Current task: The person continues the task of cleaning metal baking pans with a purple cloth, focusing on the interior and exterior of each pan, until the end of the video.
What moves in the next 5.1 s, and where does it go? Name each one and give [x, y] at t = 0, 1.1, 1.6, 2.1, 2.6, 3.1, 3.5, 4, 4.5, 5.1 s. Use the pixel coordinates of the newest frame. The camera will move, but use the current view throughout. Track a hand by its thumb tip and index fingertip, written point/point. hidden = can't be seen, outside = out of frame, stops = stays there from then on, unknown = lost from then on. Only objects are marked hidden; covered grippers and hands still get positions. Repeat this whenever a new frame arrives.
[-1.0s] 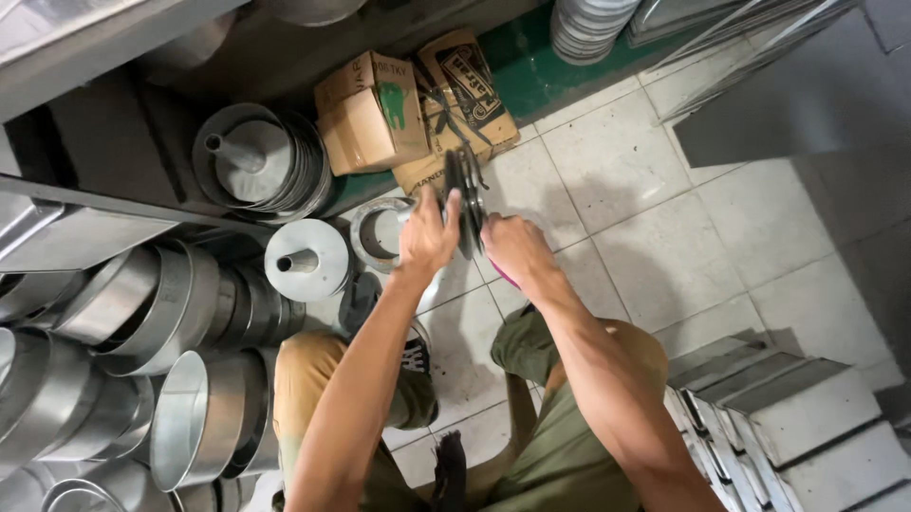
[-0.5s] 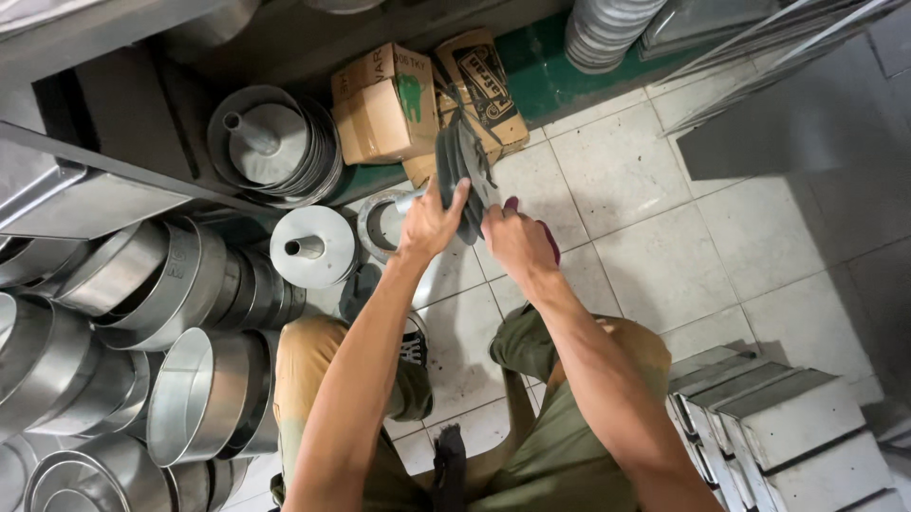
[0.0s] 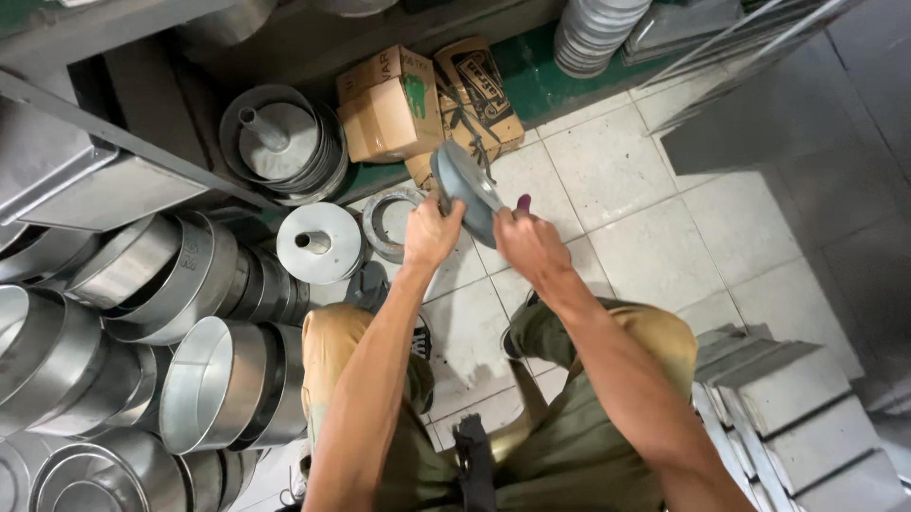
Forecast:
stack of metal tube pan inserts: [467, 191] [449, 217] [463, 228] [459, 231] [470, 248] [466, 244] [474, 247] [472, 245] [473, 238] [458, 243]
purple cloth: [524, 208] [526, 270] [491, 224] [486, 229] [505, 256] [503, 251] [511, 258] [513, 269] [518, 271] [494, 220]
left hand: [461, 211]/[451, 223] [430, 264]/[413, 225] [426, 243]/[430, 225] [426, 249]/[431, 231] [431, 256]/[442, 244] [429, 252]/[437, 241] [430, 257]/[440, 245] [427, 252]/[435, 243] [425, 247]/[433, 241] [470, 279]/[448, 244]
right hand: [496, 231]/[509, 232] [495, 261]/[498, 260] [500, 245]/[493, 205] [482, 261]/[492, 236] [490, 272]/[487, 230] [482, 249]/[491, 220] [492, 256]/[496, 211] [495, 261]/[488, 212] [500, 235]/[503, 223] [482, 257]/[467, 239]

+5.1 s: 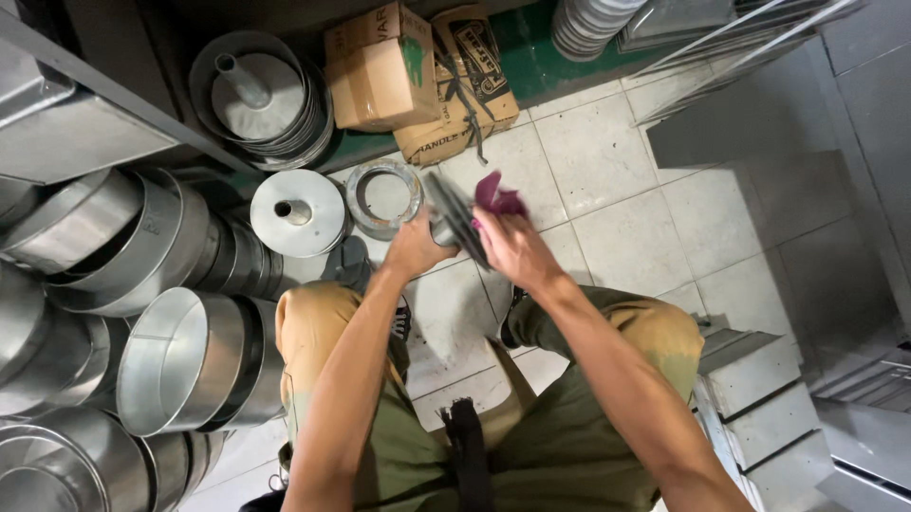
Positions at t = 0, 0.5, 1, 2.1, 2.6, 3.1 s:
stack of metal tube pan inserts: [455, 220] [423, 200] [470, 248] [455, 238] [470, 242] [427, 192]
purple cloth: [498, 199] [466, 197] [489, 202] [466, 166] [450, 176] [513, 211]
left hand: [465, 259]/[442, 222] [448, 215]/[445, 199] [464, 250]/[455, 256] [469, 248]/[447, 230] [475, 239]/[448, 231] [460, 212]/[443, 225]
right hand: [482, 237]/[469, 217] [470, 221]/[464, 163] [485, 173]/[484, 149] [462, 209]/[480, 151] [461, 214]/[447, 202] [513, 200]/[528, 188]

